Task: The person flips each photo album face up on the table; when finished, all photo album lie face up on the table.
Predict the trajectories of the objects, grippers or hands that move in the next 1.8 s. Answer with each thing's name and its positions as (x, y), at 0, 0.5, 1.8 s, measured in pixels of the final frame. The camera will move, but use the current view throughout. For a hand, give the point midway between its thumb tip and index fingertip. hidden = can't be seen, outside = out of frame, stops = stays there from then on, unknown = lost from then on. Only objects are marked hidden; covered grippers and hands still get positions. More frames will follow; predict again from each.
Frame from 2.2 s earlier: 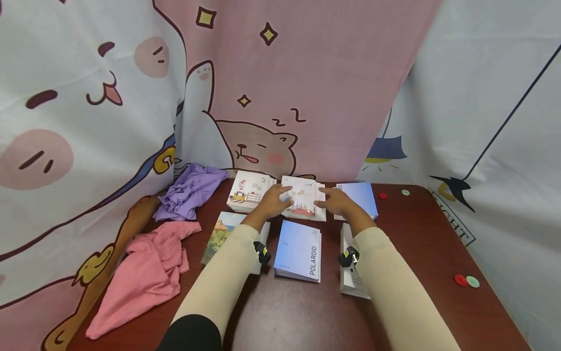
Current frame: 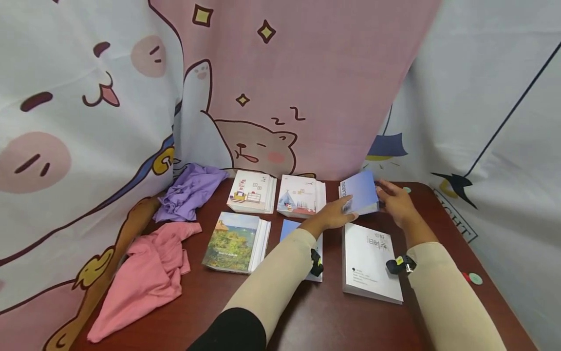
blue Polaroid photo album: (359, 193) (358, 189) (349, 198)
left hand: (362, 204) (363, 187) (349, 199)
right hand: (384, 184) (376, 184) (366, 206)

